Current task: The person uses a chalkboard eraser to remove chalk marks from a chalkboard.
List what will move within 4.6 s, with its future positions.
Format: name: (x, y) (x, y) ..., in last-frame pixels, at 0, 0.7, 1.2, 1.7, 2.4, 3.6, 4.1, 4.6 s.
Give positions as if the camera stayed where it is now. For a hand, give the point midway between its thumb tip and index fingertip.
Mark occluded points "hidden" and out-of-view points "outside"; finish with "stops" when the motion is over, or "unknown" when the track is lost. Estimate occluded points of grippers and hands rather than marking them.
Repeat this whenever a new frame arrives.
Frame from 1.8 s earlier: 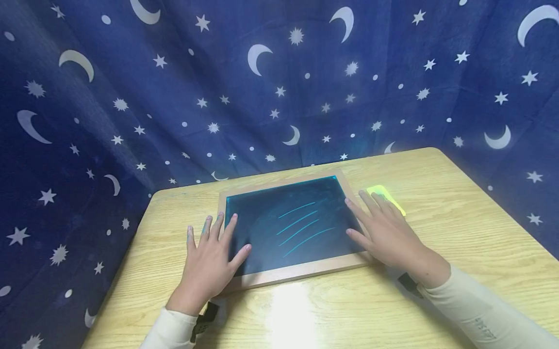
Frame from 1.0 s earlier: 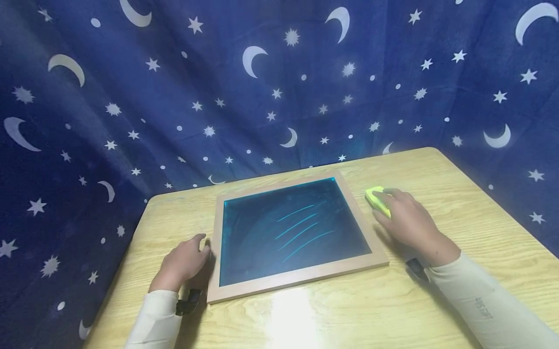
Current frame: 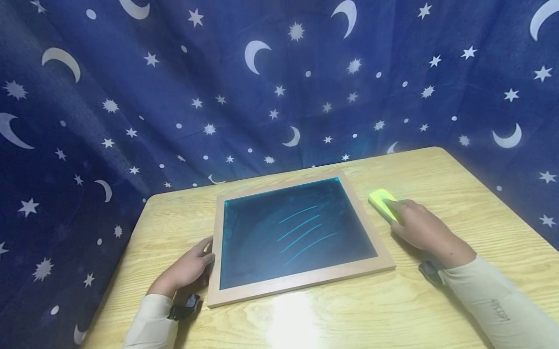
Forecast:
yellow chalkboard eraser: (388, 207) (388, 204) (370, 216) (365, 226) (359, 228) (334, 250) (329, 255) (334, 248)
right hand: (394, 211) (393, 206) (376, 220) (370, 231) (364, 234) (338, 256) (333, 261) (337, 253)

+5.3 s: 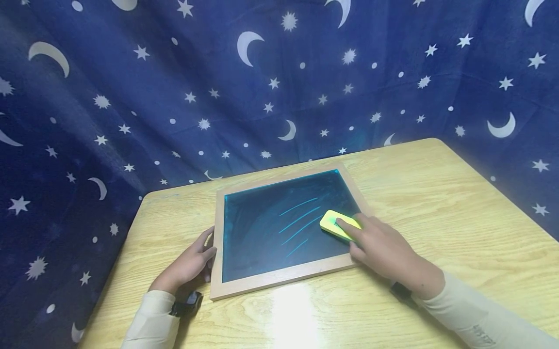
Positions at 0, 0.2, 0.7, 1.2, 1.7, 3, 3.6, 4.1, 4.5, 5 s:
yellow chalkboard eraser: (342, 227) (343, 227) (341, 228) (332, 236) (320, 240) (308, 247) (330, 228) (343, 216) (346, 212) (340, 213)
right hand: (348, 233) (349, 232) (347, 233) (338, 240) (326, 245) (313, 254) (335, 234) (347, 221) (353, 217) (344, 219)

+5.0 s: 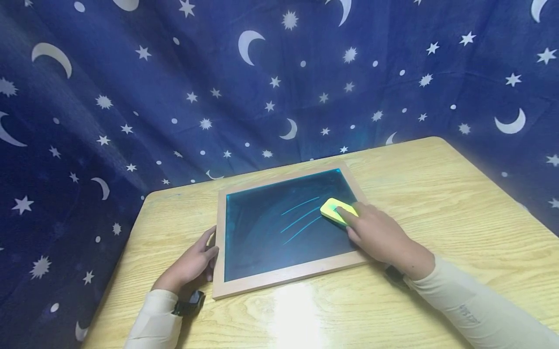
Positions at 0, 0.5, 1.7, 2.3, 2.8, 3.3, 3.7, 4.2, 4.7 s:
yellow chalkboard eraser: (341, 213) (326, 227) (311, 244) (327, 223) (333, 217) (328, 221) (315, 229) (299, 243) (294, 251)
right hand: (346, 218) (331, 231) (316, 249) (331, 229) (338, 223) (333, 228) (318, 237) (303, 252) (298, 259)

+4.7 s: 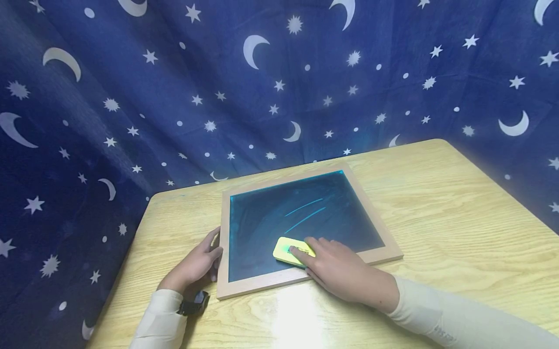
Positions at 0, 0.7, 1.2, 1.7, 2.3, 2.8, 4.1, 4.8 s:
yellow chalkboard eraser: (297, 252) (319, 225) (345, 208) (348, 206) (326, 214) (308, 232) (317, 221) (323, 213)
right hand: (301, 260) (323, 231) (348, 214) (351, 212) (330, 222) (311, 241) (321, 229) (329, 223)

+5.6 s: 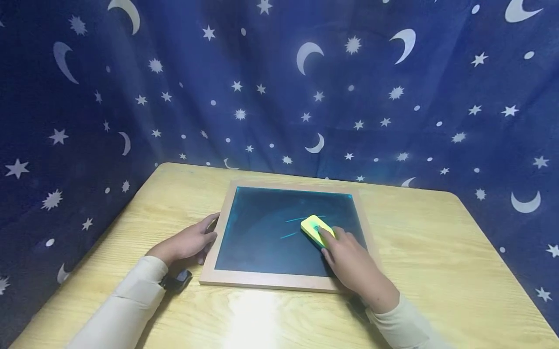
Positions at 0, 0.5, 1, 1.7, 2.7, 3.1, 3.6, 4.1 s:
yellow chalkboard eraser: (320, 232) (307, 236) (291, 249) (289, 254) (321, 234) (331, 230) (343, 224) (350, 221)
right hand: (322, 241) (310, 247) (294, 262) (292, 266) (326, 244) (335, 240) (347, 233) (354, 227)

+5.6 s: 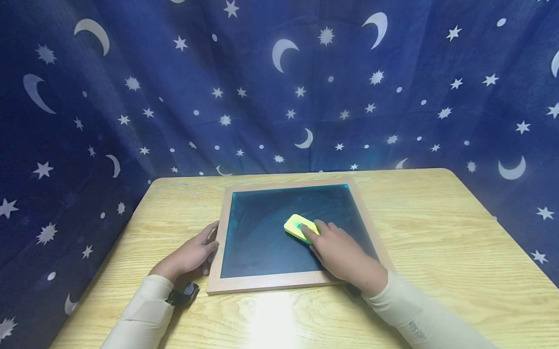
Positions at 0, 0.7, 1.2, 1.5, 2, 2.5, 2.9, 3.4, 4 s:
yellow chalkboard eraser: (303, 229) (304, 228) (322, 215) (328, 212) (326, 213) (311, 214) (294, 224) (287, 229) (304, 221)
right hand: (308, 239) (310, 237) (327, 222) (333, 220) (330, 220) (315, 224) (298, 230) (291, 237) (307, 230)

